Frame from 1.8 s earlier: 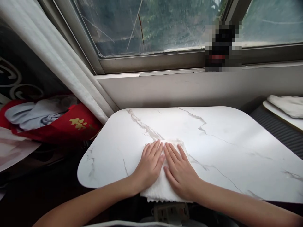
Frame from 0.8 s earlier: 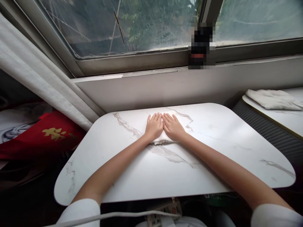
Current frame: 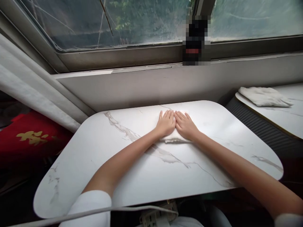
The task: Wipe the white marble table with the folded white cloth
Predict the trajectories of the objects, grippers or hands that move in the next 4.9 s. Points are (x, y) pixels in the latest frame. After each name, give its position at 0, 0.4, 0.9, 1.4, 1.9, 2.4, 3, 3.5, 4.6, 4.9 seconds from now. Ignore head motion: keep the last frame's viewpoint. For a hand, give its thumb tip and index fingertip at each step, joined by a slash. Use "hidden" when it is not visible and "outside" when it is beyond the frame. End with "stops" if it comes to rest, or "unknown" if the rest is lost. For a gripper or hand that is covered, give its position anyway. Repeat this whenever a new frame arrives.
folded white cloth: (175, 128) (174, 115) (206, 159) (202, 131) (196, 116) (246, 161) (216, 116) (218, 115) (190, 114) (189, 113)
left hand: (175, 119)/(174, 112) (174, 109)/(171, 103) (211, 147)/(200, 134) (201, 120)/(199, 114) (195, 106)/(192, 103) (259, 151)/(237, 133) (217, 106)/(209, 103) (220, 106)/(211, 102) (192, 105)/(189, 102) (190, 104)/(187, 101)
right hand: (176, 122)/(173, 113) (175, 111)/(172, 105) (207, 153)/(198, 137) (201, 124)/(196, 114) (196, 110)/(192, 104) (247, 153)/(241, 136) (214, 109)/(209, 104) (217, 110)/(212, 104) (191, 109)/(189, 103) (190, 109)/(188, 103)

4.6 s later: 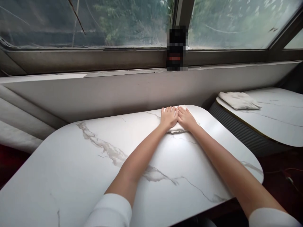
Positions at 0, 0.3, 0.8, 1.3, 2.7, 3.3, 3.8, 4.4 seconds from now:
folded white cloth: (177, 120) (175, 119) (187, 192) (155, 141) (123, 149) (115, 139) (70, 221) (86, 133)
left hand: (177, 111)/(175, 108) (176, 110)/(173, 107) (186, 176)/(187, 154) (153, 128)/(153, 121) (121, 135)/(122, 127) (114, 128)/(117, 122) (72, 195)/(85, 170) (84, 122)/(90, 118)
right hand: (177, 116)/(175, 109) (177, 116)/(174, 109) (184, 186)/(183, 163) (153, 134)/(151, 123) (121, 141)/(122, 128) (112, 134)/(116, 122) (61, 218)/(74, 178) (81, 128)/(87, 118)

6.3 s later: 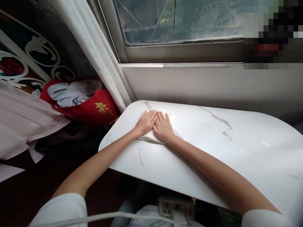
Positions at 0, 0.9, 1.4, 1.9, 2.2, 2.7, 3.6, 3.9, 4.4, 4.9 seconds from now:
folded white cloth: (155, 129) (180, 116) (184, 119) (214, 175) (206, 141) (208, 118) (244, 167) (227, 121) (238, 132) outside
left hand: (155, 118)/(157, 113) (182, 106)/(181, 104) (186, 109)/(185, 106) (221, 162)/(214, 144) (207, 129)/(207, 121) (209, 109)/(208, 105) (248, 150)/(242, 138) (228, 111)/(225, 107) (238, 121)/(233, 114) outside/(299, 158)
right hand: (154, 124)/(155, 113) (181, 112)/(180, 104) (185, 115)/(184, 108) (211, 167)/(210, 147) (208, 132)/(206, 122) (211, 112)/(208, 106) (242, 158)/(238, 140) (229, 115)/(226, 108) (240, 126)/(233, 117) (302, 184)/(302, 161)

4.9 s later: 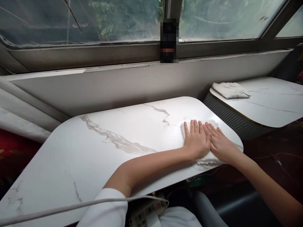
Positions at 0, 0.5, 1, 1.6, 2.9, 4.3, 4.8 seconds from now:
folded white cloth: (207, 143) (189, 107) (207, 119) (204, 132) (183, 162) (153, 163) (140, 128)
left hand: (211, 133)/(201, 122) (191, 98)/(184, 96) (213, 111)/(202, 106) (210, 124)/(201, 115) (184, 155)/(182, 139) (151, 151)/(154, 138) (137, 118)/(139, 112)
right hand: (206, 137)/(203, 123) (188, 102)/(183, 98) (207, 116)/(202, 106) (204, 127)/(200, 114) (182, 161)/(179, 141) (156, 162)/(152, 141) (139, 123)/(137, 114)

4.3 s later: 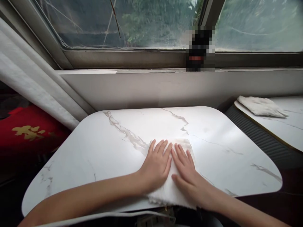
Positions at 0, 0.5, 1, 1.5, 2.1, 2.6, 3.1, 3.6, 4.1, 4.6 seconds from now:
folded white cloth: (172, 172) (157, 132) (154, 119) (145, 186) (128, 122) (124, 125) (101, 195) (101, 127) (92, 133) (61, 196)
left hand: (171, 158)/(174, 145) (156, 121)/(157, 115) (153, 111)/(154, 107) (144, 172)/(150, 152) (127, 115)/(128, 109) (124, 117)/(126, 111) (104, 182)/(112, 160) (103, 119)/(106, 113) (95, 125)/(100, 117) (60, 180)/(74, 159)
right hand: (174, 171)/(173, 148) (158, 126)/(156, 117) (155, 116)/(155, 108) (144, 192)/(139, 163) (125, 120)/(127, 110) (122, 123)/(125, 113) (87, 219)/(98, 173) (98, 124)/(103, 114) (90, 131)/(96, 120) (41, 204)/(63, 166)

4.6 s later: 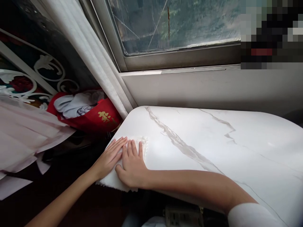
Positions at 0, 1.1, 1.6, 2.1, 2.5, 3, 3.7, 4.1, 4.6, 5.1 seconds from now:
folded white cloth: (123, 164) (153, 139) (167, 149) (178, 114) (190, 142) (208, 162) (210, 125) (256, 196) (227, 134) (239, 132)
left hand: (122, 152)/(129, 140) (152, 131)/(153, 123) (167, 139)/(167, 130) (179, 109)/(178, 103) (189, 133)/(188, 123) (208, 151)/(206, 137) (208, 118)/(206, 111) (257, 186)/(252, 161) (228, 126)/(225, 116) (240, 125)/(235, 115)
right hand: (115, 164)/(124, 143) (153, 137)/(153, 124) (167, 142)/(167, 129) (180, 110)/(179, 103) (191, 136)/(188, 124) (210, 153)/(205, 138) (211, 120)/(208, 112) (256, 190)/(251, 163) (230, 126)/(225, 117) (242, 127)/(235, 117)

